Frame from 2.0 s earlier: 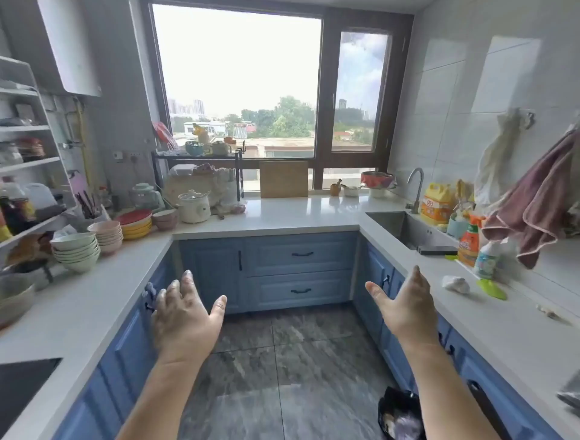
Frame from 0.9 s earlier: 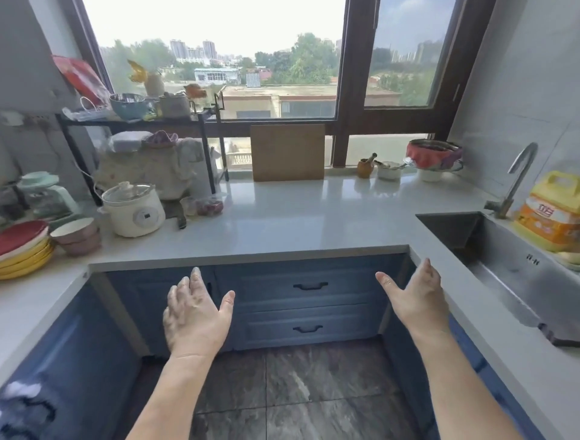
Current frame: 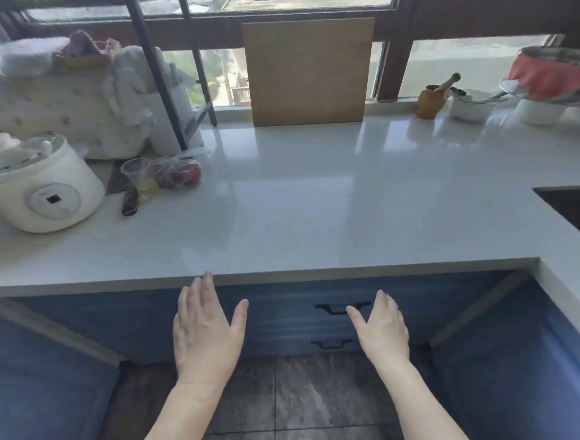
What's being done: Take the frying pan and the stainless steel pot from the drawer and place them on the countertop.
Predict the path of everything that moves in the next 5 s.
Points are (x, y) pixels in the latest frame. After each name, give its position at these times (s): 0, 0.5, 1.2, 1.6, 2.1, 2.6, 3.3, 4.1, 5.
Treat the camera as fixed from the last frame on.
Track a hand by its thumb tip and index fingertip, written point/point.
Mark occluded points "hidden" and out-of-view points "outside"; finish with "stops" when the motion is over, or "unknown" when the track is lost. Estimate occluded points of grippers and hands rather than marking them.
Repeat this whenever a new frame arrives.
blue drawer with wire rack: (340, 307) (341, 304) (346, 310) (345, 309) (346, 316) (359, 355) (371, 383) (384, 432) (508, 401)
left hand: (241, 297)/(200, 269) (251, 313)/(217, 289) (265, 330)/(242, 307) (262, 329)/(241, 305) (259, 319)/(238, 311) (261, 357)/(228, 339) (261, 367)/(209, 353) (259, 415)/(205, 397) (440, 395)/(407, 327)
right hand: (351, 304)/(383, 289) (328, 322)/(341, 303) (326, 332)/(342, 316) (326, 333)/(343, 316) (328, 343)/(345, 325) (407, 351)/(426, 338) (425, 355)/(473, 341) (441, 402)/(496, 387) (484, 406)/(505, 342)

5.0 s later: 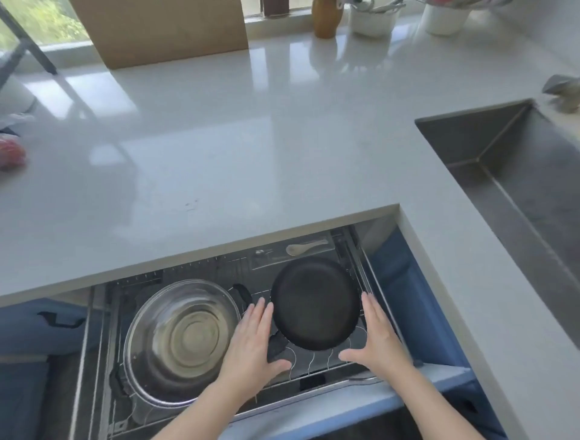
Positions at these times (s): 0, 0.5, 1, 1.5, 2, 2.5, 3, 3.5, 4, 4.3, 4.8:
black frying pan: (314, 304) (317, 301) (315, 302) (313, 300) (316, 299) (320, 300) (316, 312) (314, 283) (329, 165) (336, 150) (339, 153)
left hand: (294, 356)/(269, 297) (291, 340)/(291, 279) (283, 333)/(289, 276) (287, 335)/(285, 273) (291, 317)/(274, 268) (283, 306)/(274, 259) (268, 316)/(256, 261) (256, 288)/(245, 226) (295, 149)/(277, 116) (306, 128)/(290, 106) (307, 125)/(295, 107)
right hand: (337, 354)/(366, 290) (348, 344)/(359, 282) (343, 337)/(359, 277) (335, 329)/(357, 275) (345, 312)/(355, 267) (351, 312)/(369, 260) (351, 338)/(382, 277) (349, 322)/(396, 258) (356, 181)/(399, 138) (362, 159)/(400, 119) (362, 163)/(399, 127)

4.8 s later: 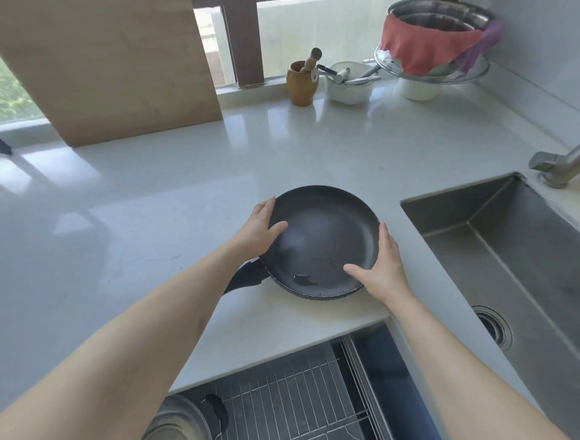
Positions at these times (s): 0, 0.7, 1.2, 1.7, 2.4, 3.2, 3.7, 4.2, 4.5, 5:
stainless steel pot: (179, 421) (179, 421) (179, 421) outside outside outside (42, 352) (51, 305) stops
left hand: (284, 221)/(271, 197) (203, 331)/(196, 290) outside outside outside outside outside outside outside outside
right hand: (346, 265)/(385, 222) (347, 325)/(393, 290) outside/(219, 435) outside/(195, 393) outside/(198, 404) outside (87, 378)/(69, 279) (73, 383)/(100, 273) outside/(165, 432) outside

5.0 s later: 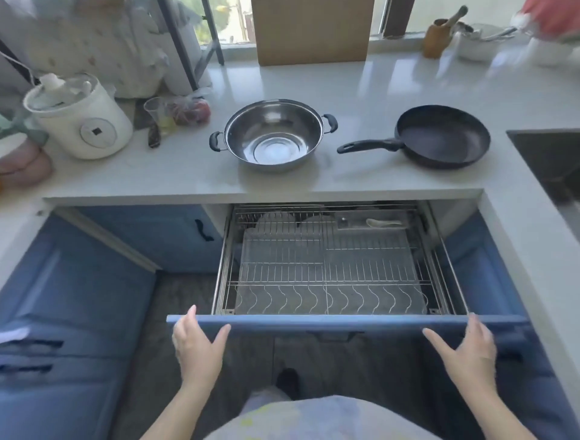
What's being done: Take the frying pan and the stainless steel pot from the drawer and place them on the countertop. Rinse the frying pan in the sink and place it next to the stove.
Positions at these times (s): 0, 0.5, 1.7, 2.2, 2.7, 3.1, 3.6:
blue drawer with wire rack: (335, 322) (332, 319) (329, 245) (325, 234) (325, 233) (395, 227) (395, 227)
left hand: (226, 329)/(191, 312) (252, 316)/(205, 327) (254, 225)/(214, 226) (250, 207)/(232, 216) (267, 209)/(249, 209) (403, 170)/(405, 155) (404, 147)/(399, 103)
right hand: (427, 336)/(472, 322) (411, 324)/(463, 320) (387, 227)/(423, 226) (380, 211)/(407, 209) (389, 212)/(416, 205) (446, 196)/(489, 181) (480, 163)/(512, 132)

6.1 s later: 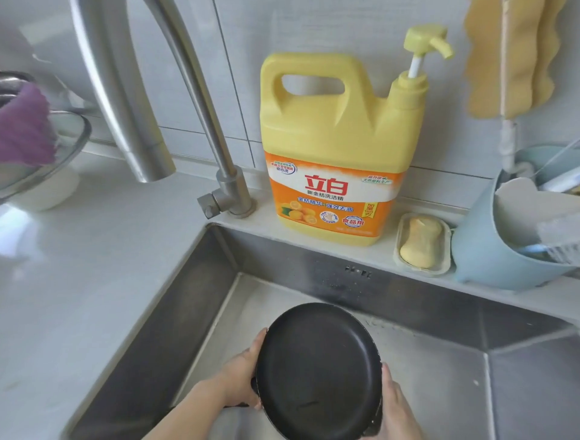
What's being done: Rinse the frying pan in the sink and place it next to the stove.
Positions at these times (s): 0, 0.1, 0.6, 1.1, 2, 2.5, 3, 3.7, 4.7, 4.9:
black frying pan: (318, 372) (313, 371) (311, 368) (312, 368) (312, 367) (312, 362) (324, 369) (268, 328) (310, 304) (368, 298)
left hand: (260, 404)/(270, 326) (257, 403)/(265, 323) (247, 288)/(234, 265) (205, 215)/(214, 214) (253, 406)/(250, 325) (254, 405)/(256, 320) (249, 410)/(269, 306) (154, 392)/(183, 240) (235, 381)/(152, 252) (281, 394)/(206, 273)
right hand: (345, 413)/(377, 355) (337, 432)/(371, 351) (336, 425)/(377, 344) (339, 430)/(382, 346) (342, 436)/(381, 345) (349, 425)/(373, 331) outside/(391, 334) outside/(377, 299) (380, 398)/(445, 248) (430, 381)/(514, 248)

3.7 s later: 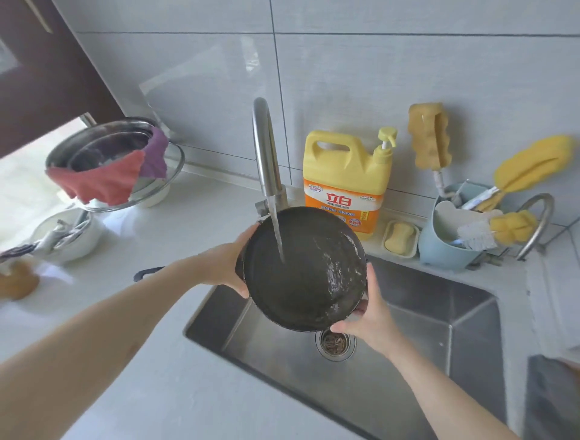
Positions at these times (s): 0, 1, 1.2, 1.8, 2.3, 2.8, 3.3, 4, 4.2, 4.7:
black frying pan: (305, 269) (327, 256) (355, 255) (375, 231) (322, 282) (284, 304) (322, 277) (315, 263) (338, 246) (392, 189)
left hand: (250, 294)/(263, 224) (289, 293)/(259, 226) (311, 300)/(283, 236) (315, 269)/(281, 223) (278, 321)/(269, 247) (223, 314)/(252, 248) (270, 322)/(270, 250) (273, 296)/(260, 218) (294, 286)/(268, 213) (309, 231)/(266, 188)
right hand: (329, 335)/(362, 260) (360, 310)/(396, 234) (388, 306)/(431, 236) (410, 282)/(475, 221) (364, 334)/(380, 249) (318, 373)/(322, 309) (374, 316)/(374, 235) (353, 317)/(383, 233) (378, 298)/(418, 225) (434, 236)/(515, 175)

